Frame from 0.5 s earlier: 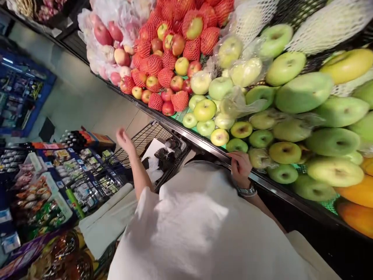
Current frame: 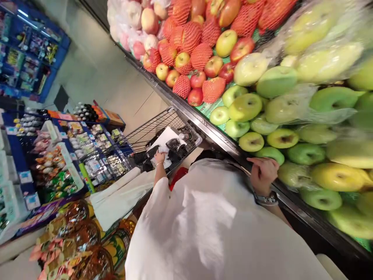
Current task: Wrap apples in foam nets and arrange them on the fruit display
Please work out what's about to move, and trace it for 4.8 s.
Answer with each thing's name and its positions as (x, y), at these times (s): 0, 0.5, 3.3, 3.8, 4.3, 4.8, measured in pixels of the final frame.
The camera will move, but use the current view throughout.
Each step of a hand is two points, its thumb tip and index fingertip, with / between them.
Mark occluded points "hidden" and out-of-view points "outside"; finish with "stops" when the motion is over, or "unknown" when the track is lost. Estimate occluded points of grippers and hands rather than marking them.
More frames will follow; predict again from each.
white foam net: hidden (158, 141) (295, 172) (305, 169) (284, 157) (281, 147)
small yellow-green apple: (251, 142) (251, 142) (275, 136) (290, 137) (272, 142) (275, 146)
left hand: (171, 152)/(168, 149) (171, 135)/(172, 132) (284, 145)/(283, 122) (299, 137)/(298, 129) (283, 149)/(286, 135) (269, 124)/(284, 129)
right hand: (254, 163)/(244, 160) (271, 163)/(256, 159) (280, 170)/(295, 160) (282, 163)/(279, 154) (272, 157)/(267, 149) (280, 166)/(269, 159)

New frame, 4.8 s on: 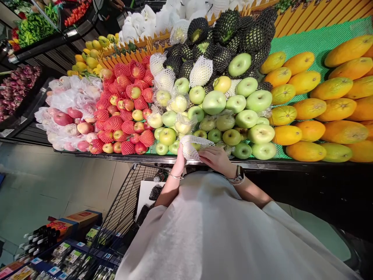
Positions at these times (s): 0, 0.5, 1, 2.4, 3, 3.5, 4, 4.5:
white foam net: (195, 146) (201, 144) (202, 142) (188, 150) stops
small yellow-green apple: (192, 148) (201, 144) (202, 142) (188, 150) stops
black foam net: hidden hidden hidden (155, 195) (151, 172) (201, 155) (213, 156) (209, 154)
yellow-green apple: (167, 136) (167, 136) (167, 136) (167, 136) (167, 136) (167, 136) (167, 137) (167, 144)
left hand: (179, 140)/(190, 137) (183, 142)/(195, 136) (176, 141)/(182, 143) (158, 190)/(155, 188) (153, 167)/(152, 168) (196, 170)/(198, 169) (174, 143)/(158, 131) (168, 149)/(159, 136)
right hand: (198, 156)/(194, 156) (196, 162)/(203, 134) (200, 152)/(201, 138) (195, 157)/(194, 145) (196, 160)/(189, 160) (204, 161)/(203, 149) (213, 157)/(208, 154) (205, 158)/(202, 157)

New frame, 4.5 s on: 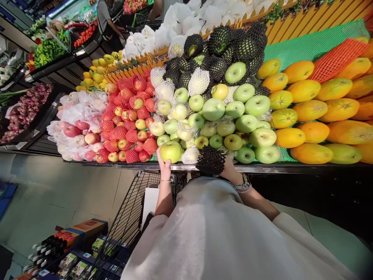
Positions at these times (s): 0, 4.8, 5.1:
black foam net: (211, 161) (180, 167) (182, 164)
yellow-green apple: (170, 152) (180, 164) (183, 161)
right hand: (208, 164)/(205, 164) (188, 170)/(178, 167) (187, 174)/(181, 163)

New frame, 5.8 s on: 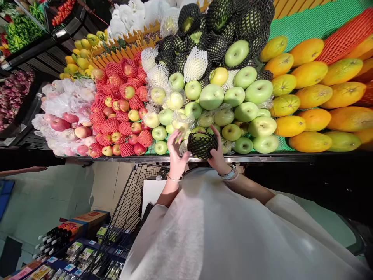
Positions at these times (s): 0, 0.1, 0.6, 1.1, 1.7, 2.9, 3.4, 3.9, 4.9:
black foam net: (202, 145) (201, 146) (202, 144) (195, 150) (188, 150) (165, 139) stops
yellow-green apple: (202, 145) (201, 146) (202, 144) (195, 150) (188, 150) (164, 139) stops
black foam net: hidden hidden hidden hidden hidden hidden (165, 204) (164, 205) (188, 155)
left hand: (186, 152)/(181, 136) (196, 153)/(190, 141) (193, 159)/(193, 158) (179, 146)/(192, 143) (181, 152)/(187, 145) (172, 153)/(160, 144) (163, 204)/(159, 205) (161, 202)/(158, 203) (179, 159)/(183, 155)
right hand: (212, 148)/(211, 126) (213, 145)/(206, 128) (215, 140)/(203, 130) (197, 157)/(198, 129) (198, 163)/(194, 159) (189, 162)/(184, 152) (186, 163)/(180, 158) (188, 160)/(184, 162) (206, 155)/(198, 154)

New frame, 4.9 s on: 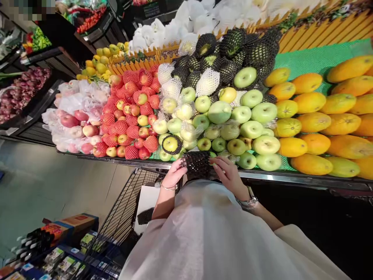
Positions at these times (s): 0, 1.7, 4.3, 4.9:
black foam net: (196, 164) (295, 173) (214, 148) (207, 155)
large green apple: (266, 145) (270, 141) (217, 145) (207, 154)
left hand: (188, 166)/(190, 163) (266, 150)/(279, 139) (195, 151)/(198, 149) (215, 167)/(203, 144)
right hand: (214, 166)/(206, 164) (286, 173)/(296, 165) (210, 158)/(216, 143) (205, 176)/(214, 143)

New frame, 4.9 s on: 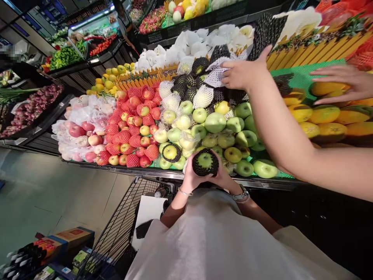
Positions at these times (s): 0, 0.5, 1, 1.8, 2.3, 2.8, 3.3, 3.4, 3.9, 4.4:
black foam net: (205, 163) (209, 162) (207, 154) (202, 154) (198, 140) (202, 154) stops
large green apple: (205, 161) (208, 159) (208, 153) (204, 154) (200, 139) (206, 154) stops
stack of black foam nets: hidden hidden (245, 108) (245, 108) (250, 106) (238, 99) (243, 93) (253, 97) (289, 130) (279, 144)
flat white foam net: hidden (217, 87) (217, 87) (217, 87) (217, 87) (203, 91) (213, 89) (213, 86) (205, 78) (263, 106)
left hand: (212, 173)/(199, 152) (217, 171)/(204, 152) (212, 162)/(202, 145) (209, 159)/(202, 143) (213, 142)/(211, 124) (219, 95)/(227, 80) (224, 72)/(223, 68) (225, 78)/(221, 76) (196, 63)/(195, 68) (271, 94)/(288, 76)
right hand: (202, 182)/(210, 150) (244, 92)/(229, 99) (218, 144)/(220, 134) (241, 115)/(260, 86) (263, 112)/(255, 103) (237, 98)/(235, 99) (243, 96)/(254, 66) (257, 103)/(259, 83) (286, 130)/(292, 132) (279, 143)/(283, 138)

